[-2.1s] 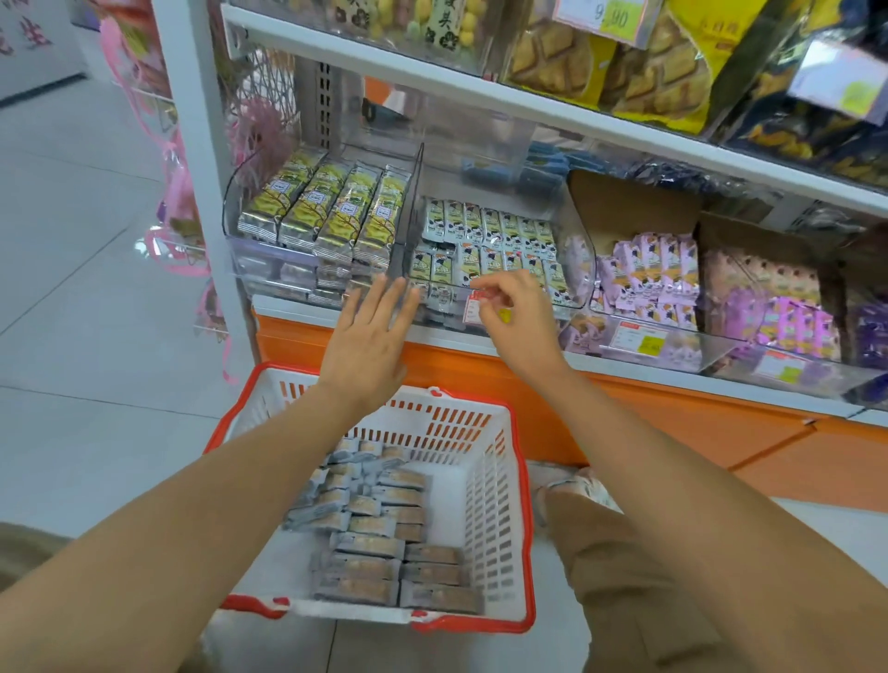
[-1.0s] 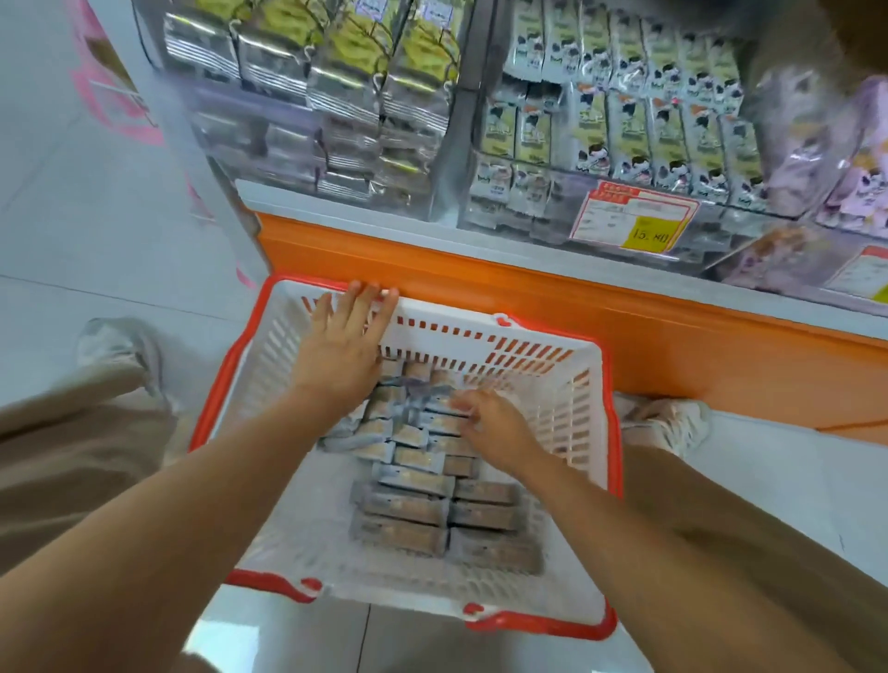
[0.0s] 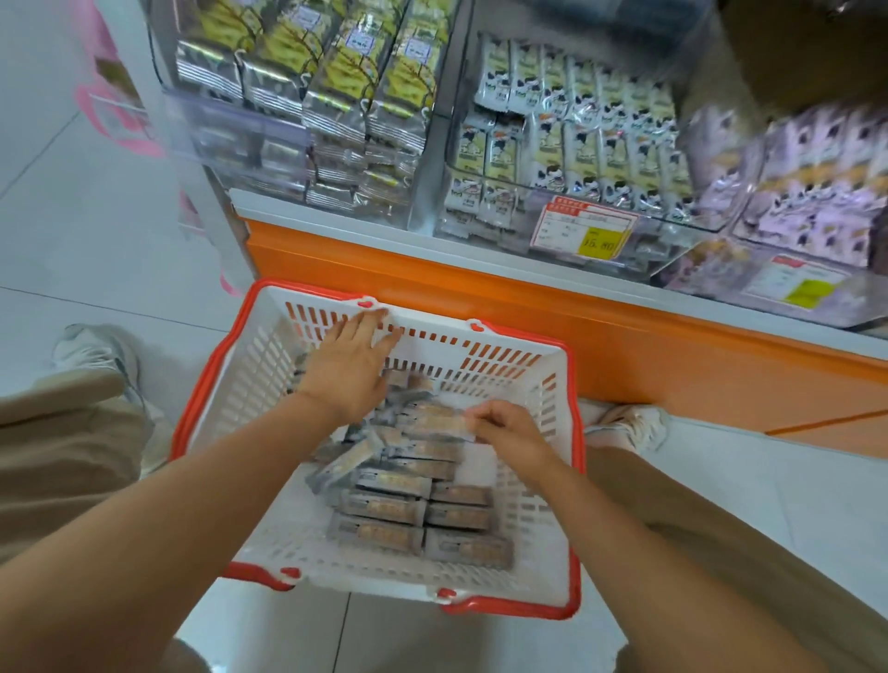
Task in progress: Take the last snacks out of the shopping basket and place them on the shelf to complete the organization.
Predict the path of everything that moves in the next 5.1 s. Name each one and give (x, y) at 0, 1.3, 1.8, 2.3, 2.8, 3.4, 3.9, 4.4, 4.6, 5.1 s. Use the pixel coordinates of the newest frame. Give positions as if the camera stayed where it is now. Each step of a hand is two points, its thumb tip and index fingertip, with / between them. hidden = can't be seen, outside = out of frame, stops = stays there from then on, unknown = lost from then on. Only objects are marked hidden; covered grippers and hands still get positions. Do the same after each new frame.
small white-green snack packet: (436, 420) (538, 115) (505, 140) (511, 149) stops
small white-green snack packet: hidden hidden hidden (381, 436) (381, 436) (380, 433) (433, 371) (462, 307) (484, 279) (485, 106)
left hand: (390, 371)/(400, 319) (414, 243)/(438, 150) (407, 261)/(432, 170) (378, 340)/(394, 286) (346, 355)/(364, 295) (349, 349)/(365, 295) (416, 362)/(423, 346) (450, 322)/(467, 339) (456, 297)/(473, 284) (380, 232)/(401, 115)
right hand: (467, 422)/(464, 420) (542, 132)/(562, 109) (503, 137)/(499, 178) (435, 310)/(419, 307) (403, 439)/(402, 424) (391, 440)/(396, 425) (455, 367)/(464, 352) (461, 362)/(498, 316) (484, 329)/(513, 291) (492, 124)/(500, 95)

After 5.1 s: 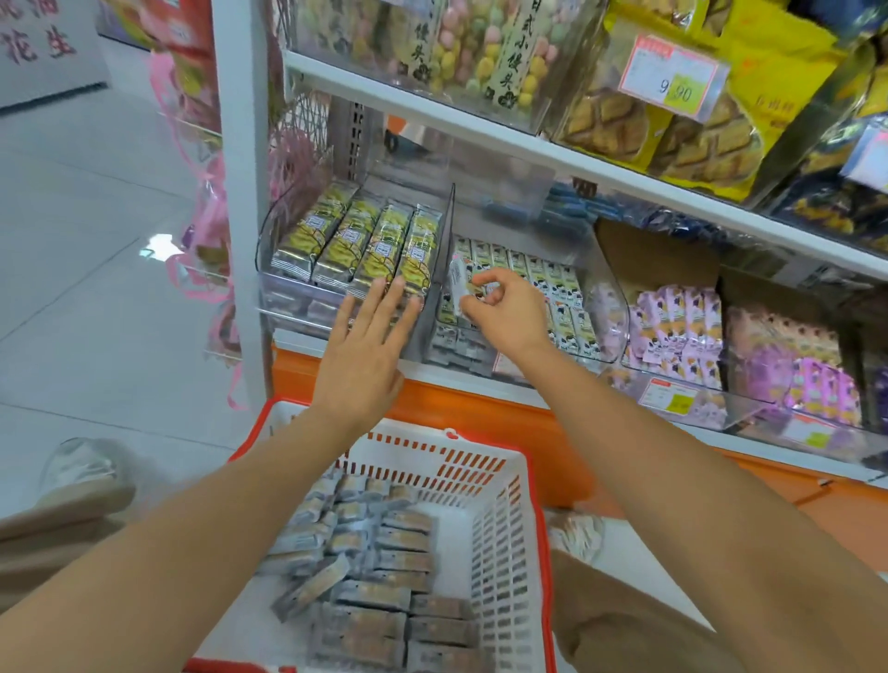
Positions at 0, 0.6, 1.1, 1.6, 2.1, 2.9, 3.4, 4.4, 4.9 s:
small white-green snack packet: (372, 594) (372, 594) (372, 594) (372, 594) (376, 588) (460, 437) (528, 375) (577, 275) (574, 274)
left hand: (389, 359)/(412, 290) (388, 362)/(410, 295) (384, 429)/(406, 386) (349, 471)/(365, 419) (351, 465)/(369, 417) (457, 437)/(468, 444) (511, 381)/(528, 381) (432, 367)/(470, 315) (431, 361)/(469, 320)
right hand: (467, 296)/(471, 279) (455, 301)/(454, 294) (445, 408)/(435, 393) (406, 548)/(403, 533) (392, 603)/(393, 594) (475, 443)/(495, 418) (537, 410)/(549, 384) (579, 269)/(597, 274) (577, 276)/(583, 277)

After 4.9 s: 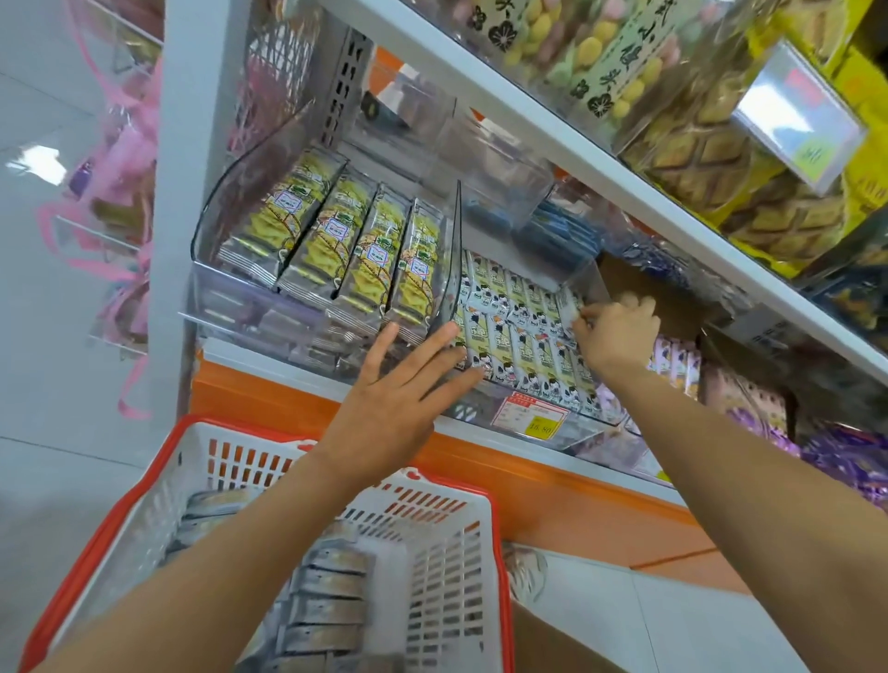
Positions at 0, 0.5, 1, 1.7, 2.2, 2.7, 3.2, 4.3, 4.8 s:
small white-green snack packet: (332, 584) (332, 584) (332, 584) (332, 584) (328, 591) (345, 574) (442, 514) (572, 313) (559, 306)
left hand: (415, 402)/(472, 361) (416, 413)/(474, 360) (366, 496)/(398, 450) (291, 508)/(323, 448) (287, 504)/(326, 445) (303, 515)/(327, 450) (431, 523)/(438, 493) (417, 398)/(452, 339) (416, 392)/(452, 339)
right hand: (580, 315)/(583, 316) (590, 315)/(588, 300) (448, 500)/(440, 482) (357, 609)/(360, 585) (354, 600)/(360, 575) (369, 581)/(379, 574) (466, 533)/(483, 492) (578, 326)/(580, 317) (561, 314)/(566, 306)

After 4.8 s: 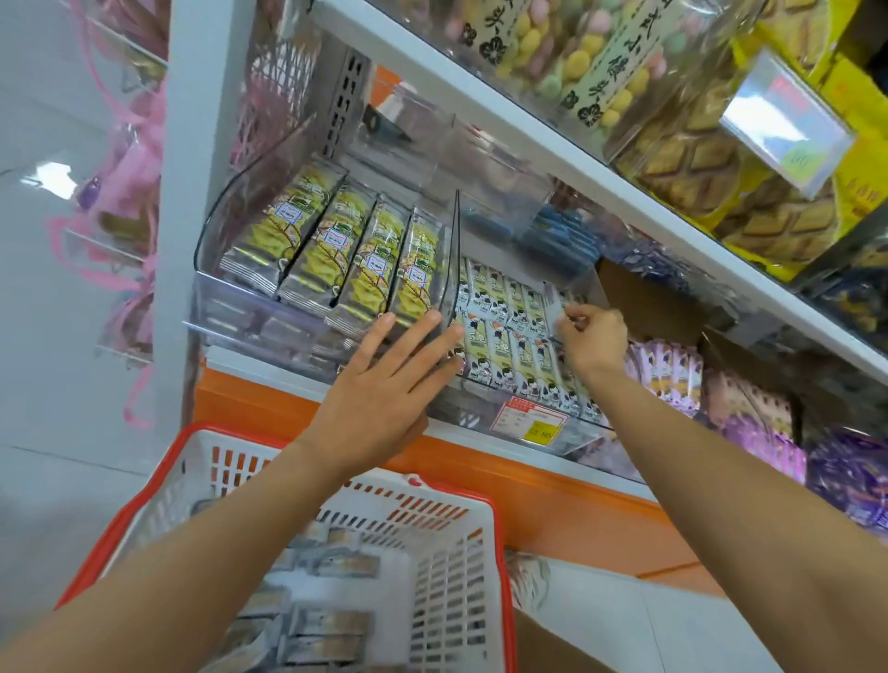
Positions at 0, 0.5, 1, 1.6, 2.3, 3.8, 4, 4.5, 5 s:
small white-green snack packet: (344, 565) (344, 565) (344, 565) (344, 565) (338, 574) (568, 371) (567, 323) (539, 300) (541, 305)
left hand: (415, 398)/(450, 344) (416, 411)/(460, 350) (334, 518)/(372, 459) (284, 521)/(321, 459) (290, 517)/(329, 457) (426, 420)/(473, 351) (410, 412)/(453, 345) (404, 402)/(457, 342) (401, 399)/(450, 346)
right hand: (560, 319)/(565, 311) (562, 327)/(561, 308) (429, 528)/(422, 508) (371, 578)/(374, 550) (363, 589)/(366, 581) (572, 398)/(584, 386) (572, 335)/(581, 327) (540, 302)/(549, 298) (539, 310)/(550, 305)

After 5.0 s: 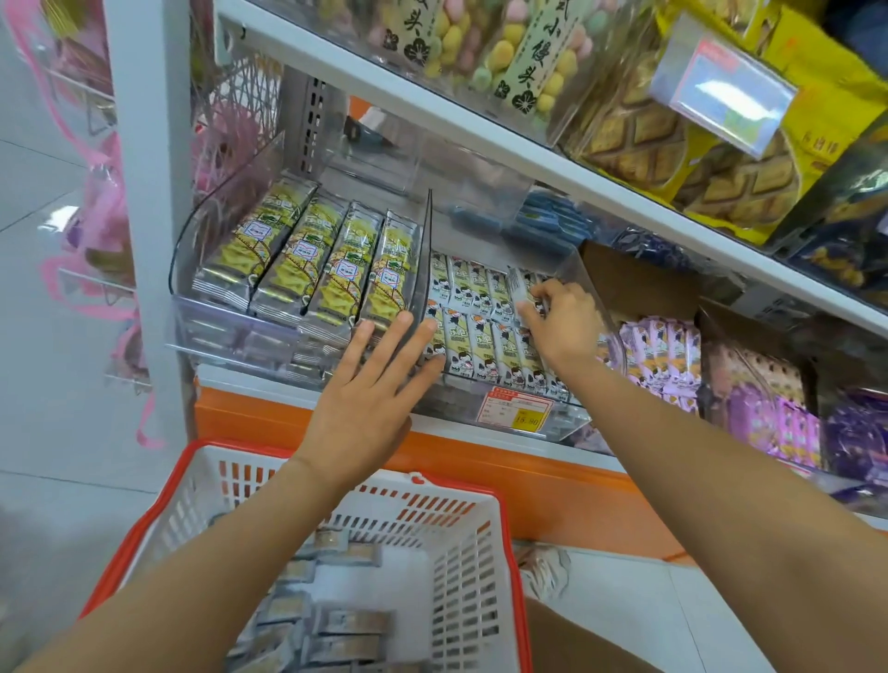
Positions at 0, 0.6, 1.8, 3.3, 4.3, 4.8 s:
small white-green snack packet: (352, 622) (352, 622) (349, 623) (432, 507) (516, 286) (510, 285)
left hand: (388, 399)/(429, 343) (405, 436)/(444, 366) (290, 524)/(316, 458) (416, 522)/(425, 517) (386, 409)/(417, 350) (388, 399)/(417, 351)
right hand: (521, 300)/(533, 293) (503, 331)/(507, 310) (369, 637)/(371, 596) (433, 538)/(457, 478) (510, 300)/(521, 284) (501, 296)/(515, 283)

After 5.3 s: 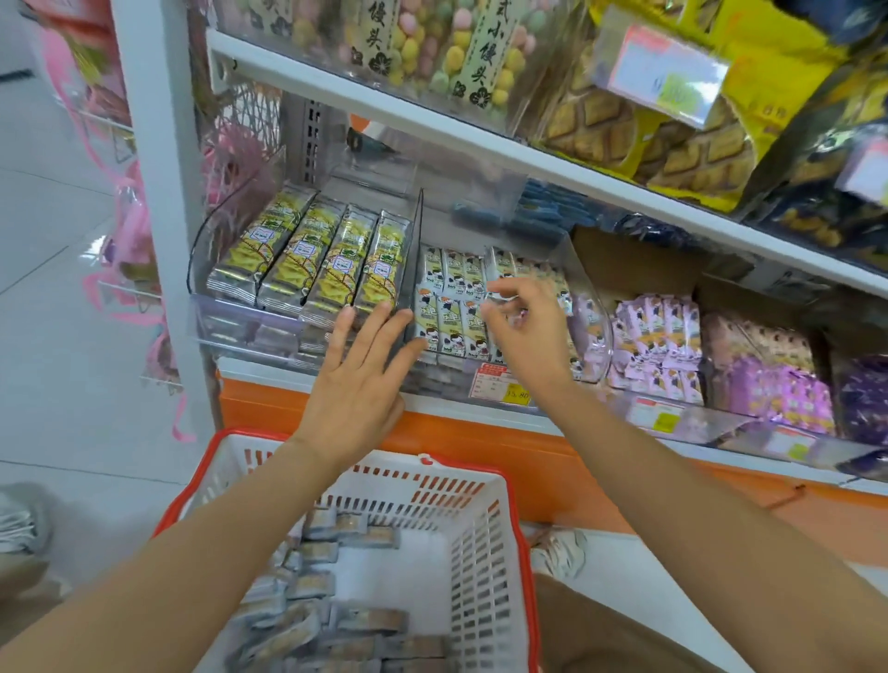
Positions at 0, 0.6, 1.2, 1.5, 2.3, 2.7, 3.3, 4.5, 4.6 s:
small white-green snack packet: (370, 619) (370, 619) (365, 613) (364, 614) (418, 496) (433, 471) (496, 268) (483, 264) (483, 264)
left hand: (384, 387)/(408, 337) (318, 511)/(340, 452) (311, 492)/(331, 445) (314, 493)/(334, 444) (403, 505)/(411, 479) (430, 474)/(442, 460) (389, 368)/(406, 303) (384, 386)/(408, 311) (384, 402)/(407, 334)
right hand: (484, 302)/(488, 287) (397, 513)/(391, 500) (382, 606)/(382, 589) (382, 618)/(388, 605) (424, 500)/(440, 465) (433, 508)/(452, 473) (496, 282)/(509, 269) (467, 295)/(466, 278) (467, 320)/(459, 305)

